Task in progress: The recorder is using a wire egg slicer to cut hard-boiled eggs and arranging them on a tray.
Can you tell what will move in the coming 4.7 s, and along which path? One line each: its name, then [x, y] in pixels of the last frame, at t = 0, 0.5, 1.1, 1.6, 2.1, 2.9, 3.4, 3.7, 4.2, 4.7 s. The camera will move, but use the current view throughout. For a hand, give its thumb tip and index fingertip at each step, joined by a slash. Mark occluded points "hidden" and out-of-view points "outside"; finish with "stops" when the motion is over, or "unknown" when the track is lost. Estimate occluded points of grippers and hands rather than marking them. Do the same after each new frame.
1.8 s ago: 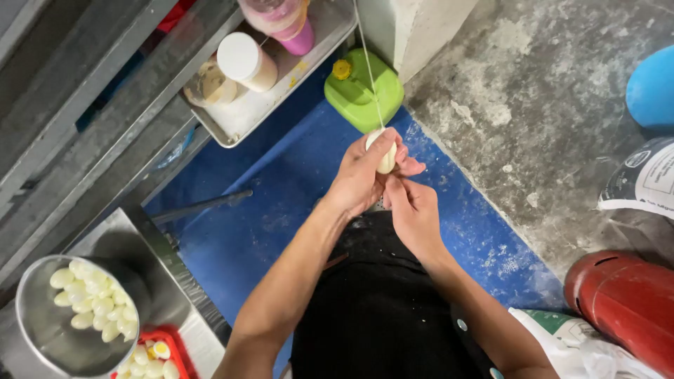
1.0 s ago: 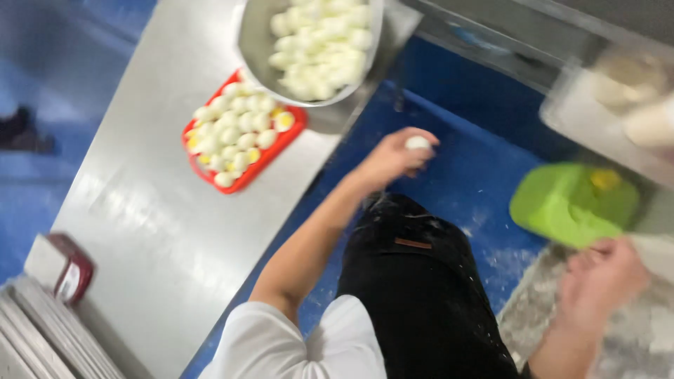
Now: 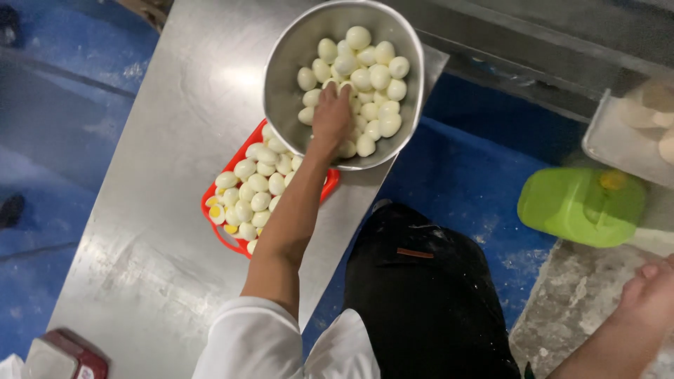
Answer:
thin white cutting string: hidden hidden [516, 146] [523, 141] [545, 142] [646, 223] hidden hidden hidden hidden
peeled boiled egg: hidden [358, 133] [506, 201] [508, 200] [538, 200] [437, 163] [316, 144] hidden hidden hidden
left hand: [344, 109]/[346, 86] [350, 124]/[357, 122] [504, 191]/[513, 201] [513, 181]/[522, 196] [549, 193]/[547, 205] [445, 166]/[442, 154] [331, 160]/[321, 151] [348, 144]/[346, 125] [349, 125]/[343, 116] [545, 180]/[554, 183]
right hand: [673, 257]/[671, 250] [573, 208]/[560, 208] [510, 220]/[492, 228] [508, 229]/[494, 245] [518, 220]/[503, 225] [615, 222]/[603, 232] [666, 229]/[659, 235] outside/[672, 250] outside/[664, 272] [589, 255]/[574, 260]

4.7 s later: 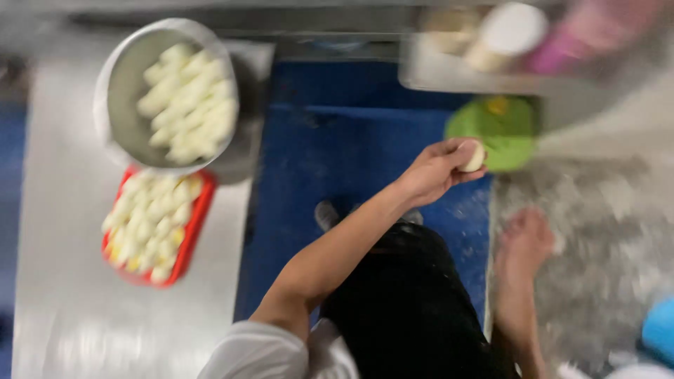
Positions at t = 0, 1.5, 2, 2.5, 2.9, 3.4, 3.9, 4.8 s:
peeled boiled egg: [471, 156] [435, 170] [423, 181] [231, 179] hidden hidden hidden hidden
peeled boiled egg: hidden hidden hidden hidden hidden hidden [405, 152] [425, 170]
left hand: [468, 143]/[481, 144] [446, 159]/[449, 168] [433, 175]/[437, 172] [242, 178]/[223, 174] [234, 163]/[215, 154] [307, 144]/[295, 129] [402, 149]/[415, 140] [421, 162]/[434, 162]
right hand: [536, 212]/[523, 221] [425, 193]/[415, 209] [472, 195]/[456, 207] [599, 165]/[588, 166] [635, 203]/[622, 202] [644, 233]/[636, 237] [506, 200]/[491, 208] [430, 194]/[422, 212]

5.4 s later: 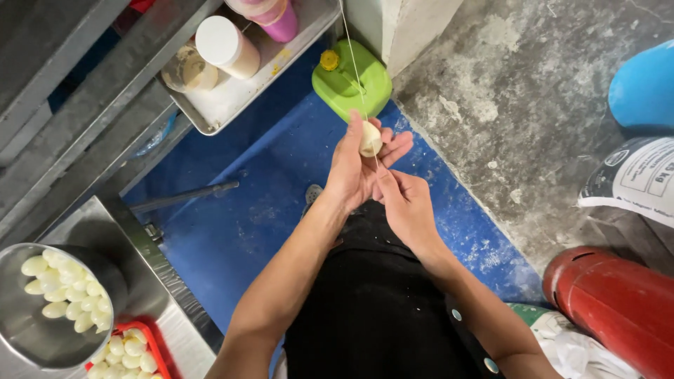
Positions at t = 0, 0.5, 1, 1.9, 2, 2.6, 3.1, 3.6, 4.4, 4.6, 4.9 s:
thin white cutting string: [355, 65] [352, 61] hidden hidden hidden hidden hidden [408, 85] [399, 79] [396, 72] [451, 89]
peeled boiled egg: [369, 139] [355, 152] [345, 142] [135, 206] hidden hidden hidden hidden hidden hidden hidden
peeled boiled egg: hidden hidden hidden hidden hidden hidden [333, 156] [424, 147] [411, 147] [420, 146] [405, 149]
left hand: [353, 115]/[378, 126] [372, 131]/[388, 127] [338, 133]/[354, 125] [148, 202]/[121, 206] [179, 171]/[151, 166] [230, 123]/[216, 115] [334, 162]/[335, 139] [415, 140]/[428, 134] [409, 129]/[423, 135] [424, 134]/[432, 139] [418, 132]/[441, 123]
right hand: [382, 171]/[376, 194] [372, 167]/[368, 188] [467, 141]/[463, 160] [625, 99]/[620, 102] [623, 115]/[614, 116] [619, 137]/[601, 149] [450, 153]/[439, 164] [432, 171]/[424, 189] [423, 173]/[416, 196] [413, 168]/[404, 182] [420, 163]/[412, 180]

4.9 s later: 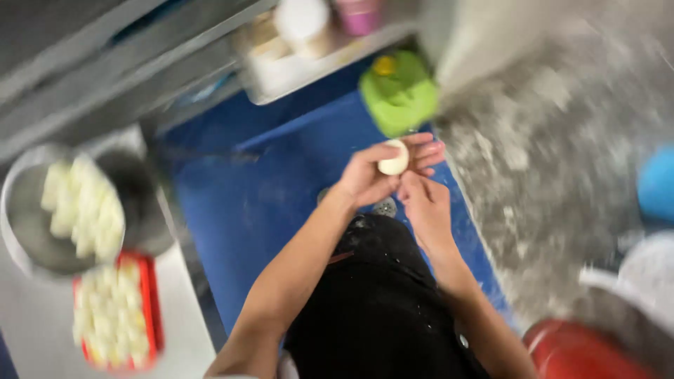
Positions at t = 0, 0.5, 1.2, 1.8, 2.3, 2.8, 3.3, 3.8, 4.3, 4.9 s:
thin white cutting string: [439, 106] [536, 141] hidden hidden hidden [415, 97] [408, 103] [434, 91] hidden hidden
peeled boiled egg: [393, 158] [271, 155] [166, 227] hidden hidden hidden hidden hidden hidden hidden
peeled boiled egg: hidden hidden hidden hidden [467, 142] [435, 161] [411, 166] [448, 166] [379, 180] [259, 201]
left hand: [405, 141]/[427, 136] [280, 153]/[272, 144] [173, 219]/[154, 220] [247, 147]/[235, 139] [457, 126]/[474, 130] [421, 154]/[440, 158] [404, 148]/[426, 155] [455, 155]/[461, 167] [391, 172]/[393, 170] [258, 197]/[257, 190]
right hand: [408, 175]/[400, 192] [498, 154]/[490, 173] [633, 117]/[627, 120] [648, 157]/[637, 163] [594, 191]/[575, 201] [440, 181]/[433, 202] [435, 193]/[433, 215] [441, 189]/[433, 205] [400, 220]/[430, 193] [274, 211]/[270, 195]

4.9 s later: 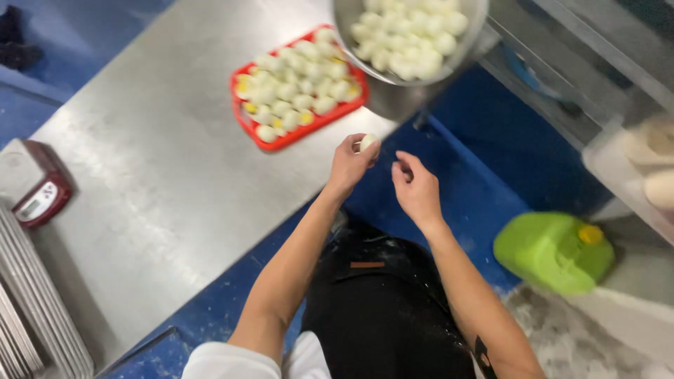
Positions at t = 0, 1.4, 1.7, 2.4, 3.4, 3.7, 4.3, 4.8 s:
red plastic tray: [299, 88] [237, 48] [253, 77] [263, 117] stops
sliced boiled egg: hidden [218, 44] [218, 44] [218, 44] [223, 106] [215, 97] [201, 120] [208, 119]
left hand: [379, 144]/[371, 137] [212, 103]/[197, 97] [217, 124]/[214, 119] [183, 133]/[178, 128] [183, 124]/[180, 117] [179, 121]/[178, 117] [184, 126]/[172, 115] [186, 130]/[178, 122]
right hand: [396, 165]/[401, 152] [294, 71]/[294, 48] [296, 69]/[310, 47] [223, 71]/[224, 58] [206, 110]/[203, 96] [191, 93]/[193, 90] [179, 123]/[181, 112] [182, 116]/[184, 113]

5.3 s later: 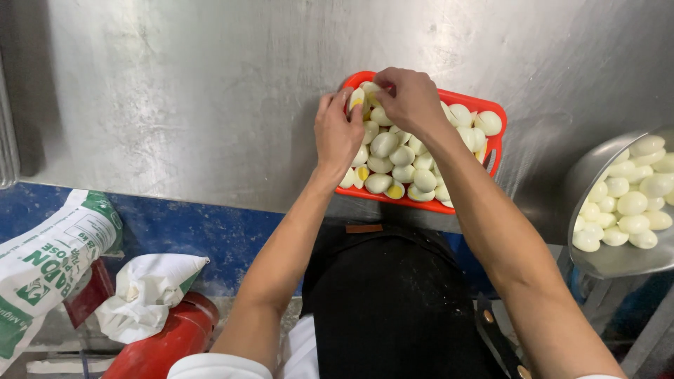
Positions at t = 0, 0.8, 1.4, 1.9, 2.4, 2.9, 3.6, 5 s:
left hand: [358, 105]/[350, 88] [350, 104]/[343, 94] [352, 106]/[345, 94] [349, 107]/[344, 95] [366, 114]/[375, 95] [367, 117]/[378, 96] [355, 110]/[358, 86] [379, 101]/[388, 90]
right hand: [379, 93]/[378, 81] [371, 95]/[380, 77] [361, 102]/[380, 76] [379, 90]/[384, 72] [386, 86]/[387, 75] [391, 85]/[392, 78] [425, 70]/[426, 59] [406, 101]/[402, 86]

